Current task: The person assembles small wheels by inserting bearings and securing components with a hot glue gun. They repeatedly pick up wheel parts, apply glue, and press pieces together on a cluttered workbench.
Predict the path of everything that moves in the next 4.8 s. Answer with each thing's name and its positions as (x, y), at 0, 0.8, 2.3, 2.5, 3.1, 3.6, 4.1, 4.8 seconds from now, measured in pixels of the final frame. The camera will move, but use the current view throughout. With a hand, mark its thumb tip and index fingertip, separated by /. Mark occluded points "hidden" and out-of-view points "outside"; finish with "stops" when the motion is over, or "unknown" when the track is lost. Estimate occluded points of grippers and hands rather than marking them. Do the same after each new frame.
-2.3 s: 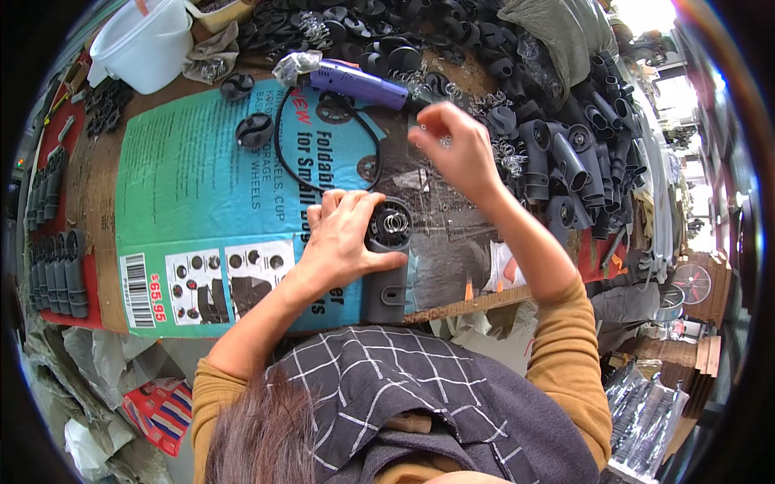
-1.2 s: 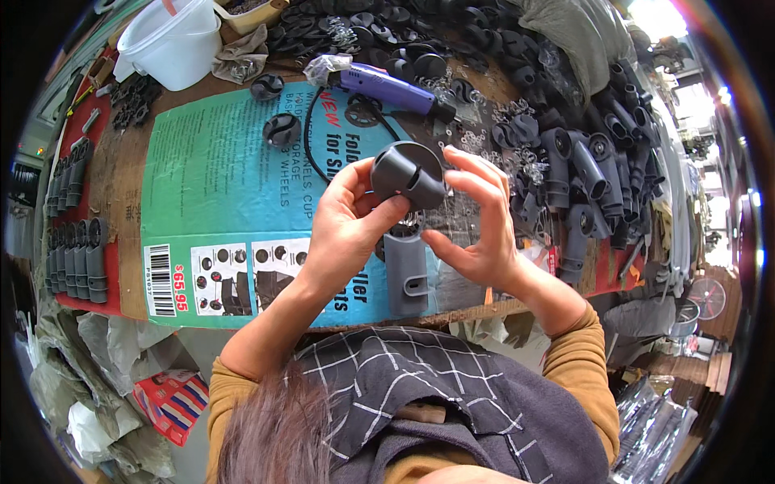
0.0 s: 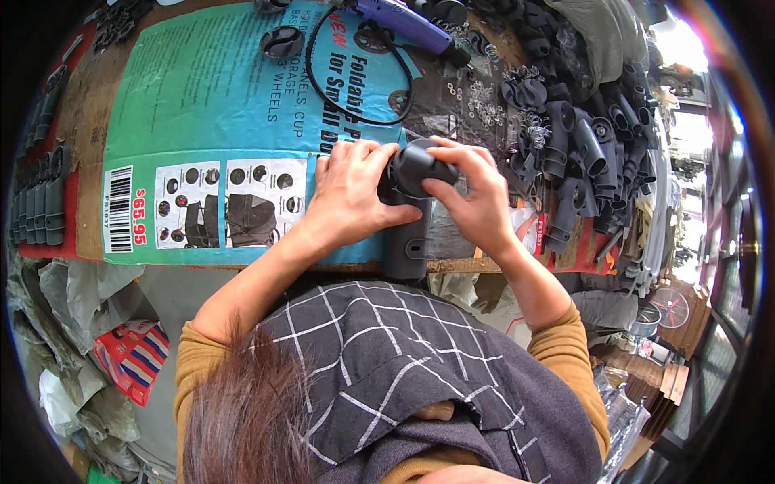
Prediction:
gray plastic joint housing: (407, 224) (406, 240) (414, 220) stops
black round slotted cap: (423, 167) (415, 197) hidden hidden hidden hidden hidden hidden
left hand: (410, 216)/(389, 146) (414, 200)/(383, 184) (428, 197)/(418, 149) (427, 195)/(421, 150) (428, 193)/(417, 143) (428, 198)/(416, 148) (428, 204)/(414, 154) (426, 190)/(425, 178)
right hand: (433, 185)/(434, 155) (406, 218)/(415, 189) (426, 172)/(417, 169) (457, 136)/(456, 138) (429, 169)/(435, 169) (475, 129)/(474, 130) (508, 81)/(513, 82) (418, 140)/(434, 135)

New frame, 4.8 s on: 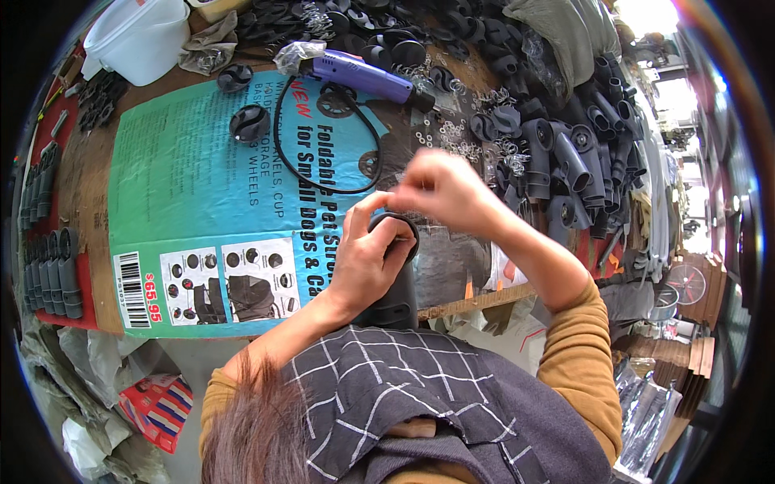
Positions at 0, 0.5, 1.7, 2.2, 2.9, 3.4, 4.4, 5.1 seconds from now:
purple electric screwdriver: (361, 76) (361, 76) (361, 76) (361, 76) (502, 127) (565, 239) (525, 309) (508, 284)
left hand: (408, 245)/(405, 235) (424, 256)/(402, 211) (406, 256)/(401, 205) (411, 248)/(403, 239) (415, 249)/(404, 241) (414, 247)/(405, 239) (408, 247)/(405, 226) (406, 248)/(405, 204)
right hand: (392, 201)/(408, 191) (409, 177)/(417, 171) (386, 241)/(391, 234) (407, 230)/(419, 227) (452, 153)/(502, 117) (619, 254)/(577, 189) (531, 372)/(550, 233) (507, 354)/(522, 214)

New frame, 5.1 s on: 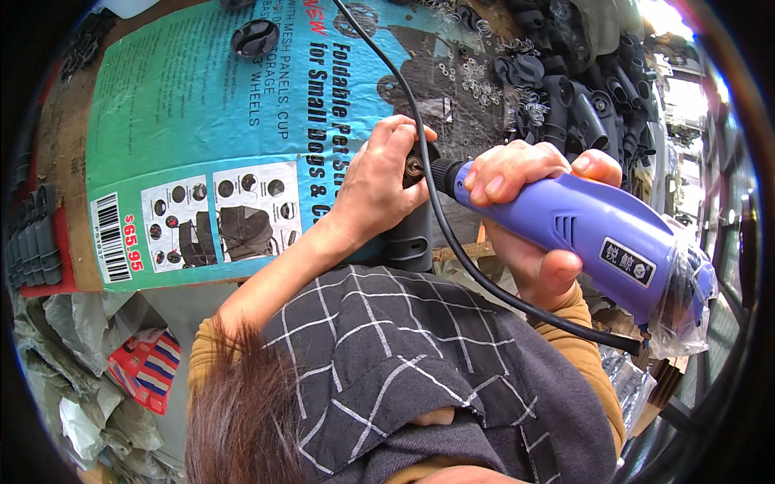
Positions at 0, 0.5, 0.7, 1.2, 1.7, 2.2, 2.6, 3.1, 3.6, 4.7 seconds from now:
purple electric screwdriver: (575, 221) (583, 215) (502, 9) (369, 6) stops
gray plastic joint housing: (409, 215) (408, 217) (410, 210) (422, 84) hidden hidden hidden hidden hidden hidden
gray plastic joint housing: (47, 236) (47, 236) (47, 236) (47, 236) (47, 236) (54, 232) (111, 199) (376, 201) (420, 185) (419, 176)
gray plastic joint housing: (35, 240) (35, 240) (35, 240) (35, 240) (35, 240) (38, 235) (83, 185) (119, 171) stops
small metal coil spring: hidden hidden hidden hidden hidden hidden hidden hidden (477, 54) (409, 150)
left hand: (421, 183)/(425, 134) (431, 177)/(423, 133) (433, 178)/(419, 131) (441, 58)/(402, 11) (275, 85)/(243, 68) (65, 235)/(45, 227) (133, 206)/(101, 182) (375, 218)/(344, 143) (425, 183)/(398, 110) (423, 189)/(390, 118)
right hand: (566, 300)/(585, 151) (575, 271)/(551, 103) outside (427, 91)/(430, 73) (626, 120)/(629, 126) (641, 127)/(646, 126) (603, 64)/(606, 60) (505, 72)/(508, 72) (484, 63)/(489, 51) (528, 23)/(531, 8)

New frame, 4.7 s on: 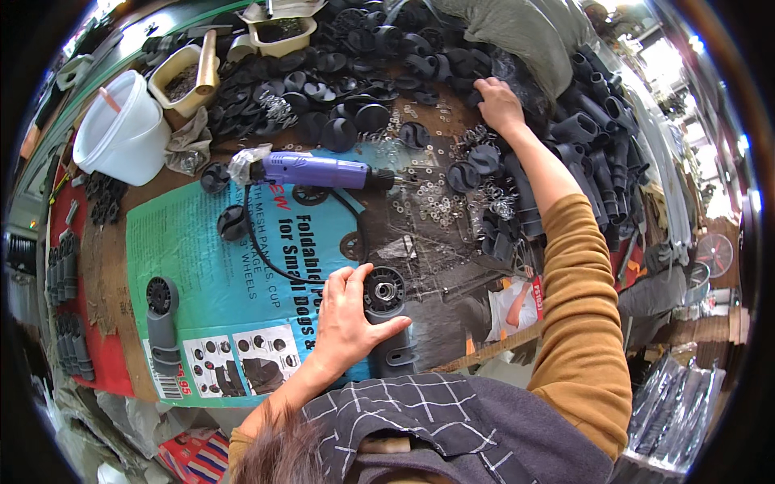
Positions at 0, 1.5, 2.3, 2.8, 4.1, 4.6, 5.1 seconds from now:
gray plastic joint housing: (389, 318) (384, 341) (403, 366) (428, 400) (388, 348) stops
black round slotted cap: (480, 97) (388, 281) (404, 321) (421, 345) hidden hidden hidden
left hand: (403, 321)/(363, 266) (390, 311)/(362, 262) (403, 321)/(375, 310) (428, 363)/(412, 318) (403, 317)/(389, 285) stops
right hand: (480, 99)/(478, 80) (400, 294)/(390, 266) (401, 342)/(398, 317) (420, 381)/(409, 334) (417, 212)/(420, 208) (394, 298)/(394, 294) (406, 289)/(403, 279)

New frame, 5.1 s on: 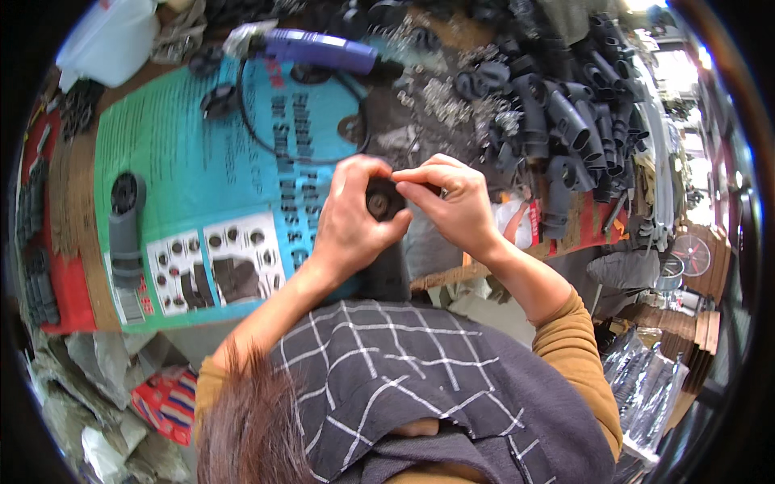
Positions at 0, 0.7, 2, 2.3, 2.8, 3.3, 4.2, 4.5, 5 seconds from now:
purple electric screwdriver: (318, 51) (318, 51) (560, 142) (560, 164) (552, 217) (539, 217) (495, 192) (510, 137) (312, 43)
left hand: (401, 214)/(382, 172) (405, 216)/(383, 173) (405, 199)/(398, 188) (405, 200)/(397, 189) (402, 202)/(389, 187) (398, 203)/(387, 189) (392, 200)/(391, 169) (407, 200)/(391, 164) (381, 185)/(376, 162)
right hand: (408, 180)/(405, 169) (462, 60)/(466, 61) (556, 130)/(545, 94) (598, 167)/(557, 107) (567, 254)/(534, 127) (541, 254)/(515, 122) (511, 274)/(474, 116) (513, 165)/(454, 64) (317, 65)/(336, 24)

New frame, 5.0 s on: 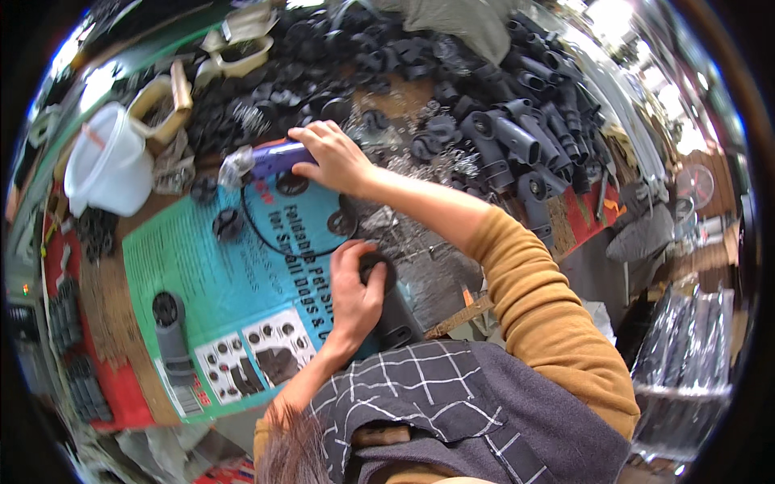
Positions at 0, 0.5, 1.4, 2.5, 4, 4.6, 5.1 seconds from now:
gray plastic joint housing: (390, 302) (546, 88) hidden hidden hidden hidden hidden
gray plastic joint housing: (171, 338) (171, 338) (397, 297) (388, 290) (388, 297) (395, 299) (409, 322)
black round slotted cap: hidden hidden hidden hidden (392, 244) (380, 259) (400, 289)
small metal coil spring: hidden hidden (364, 129) (375, 264) (375, 264) hidden hidden
left hand: (375, 263)/(365, 245) (215, 248)/(180, 219) (396, 261)/(357, 237) (395, 288)/(364, 243) (388, 289)/(348, 243) (378, 280)/(356, 253) (403, 280)/(382, 283)
right hand: (295, 176)/(298, 136) (536, 92)/(553, 94) (362, 128)/(370, 117) (383, 121)/(389, 111) (407, 257)/(402, 229) (396, 268)/(379, 247) (407, 309)/(401, 281)

